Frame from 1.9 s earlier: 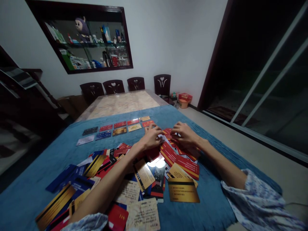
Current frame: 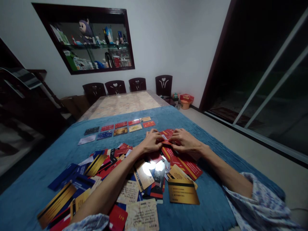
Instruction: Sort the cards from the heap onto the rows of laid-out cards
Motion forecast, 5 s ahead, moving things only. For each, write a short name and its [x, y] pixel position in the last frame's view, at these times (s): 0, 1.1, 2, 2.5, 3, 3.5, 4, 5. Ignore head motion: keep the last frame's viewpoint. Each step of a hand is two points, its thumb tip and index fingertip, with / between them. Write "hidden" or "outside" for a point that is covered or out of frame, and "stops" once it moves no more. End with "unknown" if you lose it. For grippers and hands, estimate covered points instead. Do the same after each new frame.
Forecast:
red card with lines of text: [167, 137] [166, 134] [164, 133] [163, 133] [164, 134] [162, 136] [151, 137] [130, 135]
left hand: [161, 144]/[166, 143] [155, 137]/[162, 131] [156, 138]/[160, 131] [156, 139]/[159, 131] [157, 139]/[158, 134] [155, 140]/[155, 136] [145, 143]/[145, 136] [122, 142]/[126, 136]
right hand: [171, 145]/[170, 146] [174, 136]/[167, 132] [169, 137]/[165, 128] [170, 137]/[165, 128] [169, 138]/[165, 130] [167, 140]/[163, 132] [157, 141]/[154, 134] [136, 139]/[136, 134]

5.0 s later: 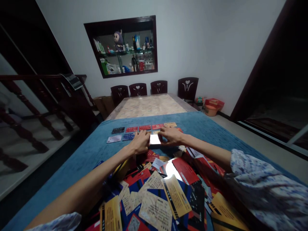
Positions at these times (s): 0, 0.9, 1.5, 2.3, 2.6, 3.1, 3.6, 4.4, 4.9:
red card with lines of text: [155, 139] [146, 125] stops
left hand: [147, 146]/[151, 140] [141, 130]/[142, 127] [140, 131]/[141, 130] [139, 133]/[142, 130] [139, 133]/[142, 131] [140, 130]/[143, 127] [146, 128]/[148, 130] [167, 136]/[170, 137] [194, 148]/[196, 149]
right hand: [161, 144]/[161, 139] [151, 129]/[152, 125] [151, 130]/[150, 126] [152, 129]/[150, 128] [152, 129]/[151, 129] [151, 129]/[150, 126] [158, 124]/[156, 125] [185, 133]/[184, 135] [209, 143]/[208, 146]

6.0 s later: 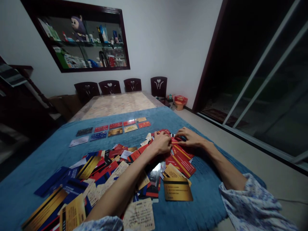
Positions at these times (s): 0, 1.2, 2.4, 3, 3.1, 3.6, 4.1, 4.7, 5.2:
red card with lines of text: [176, 140] [172, 136] [172, 132] [171, 131] [171, 131] [170, 132] [164, 133] [155, 134] [140, 135]
left hand: [171, 145]/[170, 146] [162, 138]/[169, 136] [165, 137]/[167, 130] [164, 138]/[166, 129] [164, 138]/[166, 129] [162, 135]/[164, 130] [158, 141]/[159, 133] [148, 140]/[149, 135] [132, 141]/[135, 137]
right hand: [176, 143]/[175, 141] [179, 138]/[172, 135] [177, 137]/[171, 128] [175, 135]/[171, 127] [175, 135]/[171, 126] [174, 135]/[170, 126] [168, 138]/[165, 129] [160, 138]/[157, 131] [145, 138]/[143, 132]

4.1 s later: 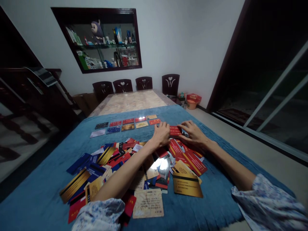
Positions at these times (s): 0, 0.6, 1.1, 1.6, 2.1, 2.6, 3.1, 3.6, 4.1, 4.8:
red card with lines of text: [175, 130] [164, 131] [148, 130] [137, 130] [129, 126] [126, 121] stops
left hand: [169, 137]/[169, 130] [158, 135]/[159, 131] [143, 136]/[146, 132] [133, 135]/[136, 132] [126, 132]/[129, 130] [123, 127]/[126, 124] [124, 126]/[125, 124] [123, 127]/[126, 125] [123, 127]/[126, 125] [126, 124]/[129, 120]
right hand: [179, 135]/[176, 127] [170, 135]/[167, 128] [155, 134]/[153, 128] [147, 134]/[144, 129] [140, 131]/[139, 127] [135, 126]/[134, 123] [134, 124]/[133, 122] [134, 124]/[133, 122] [134, 123]/[133, 122] [140, 120]/[137, 117]

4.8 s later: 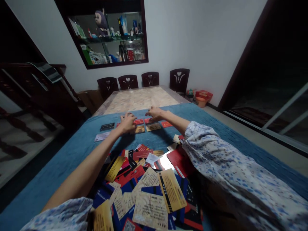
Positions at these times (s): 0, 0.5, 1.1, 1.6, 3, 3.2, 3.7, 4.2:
red card with round emblem: [180, 162] [180, 162] [180, 162] [178, 155] [168, 143] [168, 141] [166, 142] [165, 140]
left hand: [134, 125]/[138, 120] [149, 134]/[155, 129] [174, 161]/[182, 160] [170, 160]/[179, 154] [159, 146]/[165, 143] [157, 145]/[163, 140] [153, 146]/[160, 140] [153, 146]/[159, 140]
right hand: [150, 121]/[146, 117] [168, 125]/[163, 122] [177, 138]/[172, 136] [176, 148]/[173, 148] [176, 141]/[167, 136] [176, 140]/[169, 135] [174, 141]/[169, 137] [173, 143]/[166, 135]

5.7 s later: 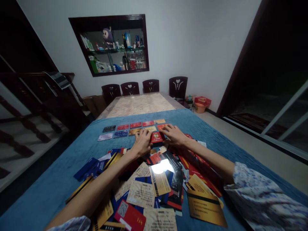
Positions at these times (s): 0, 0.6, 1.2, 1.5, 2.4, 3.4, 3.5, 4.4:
red card with round emblem: [156, 137] [153, 133] [150, 126] [149, 124] stops
left hand: [150, 144]/[153, 135] [147, 138]/[150, 134] [145, 131]/[148, 127] [145, 128]/[146, 126] [145, 127]/[145, 126] [144, 127]/[146, 125] [144, 126]/[146, 124] [157, 137]/[160, 134]
right hand: [164, 142]/[159, 132] [161, 137]/[157, 131] [158, 129]/[154, 125] [156, 126]/[153, 124] [154, 126]/[152, 123] [153, 125]/[151, 123] [154, 125]/[151, 123] [166, 130]/[162, 128]

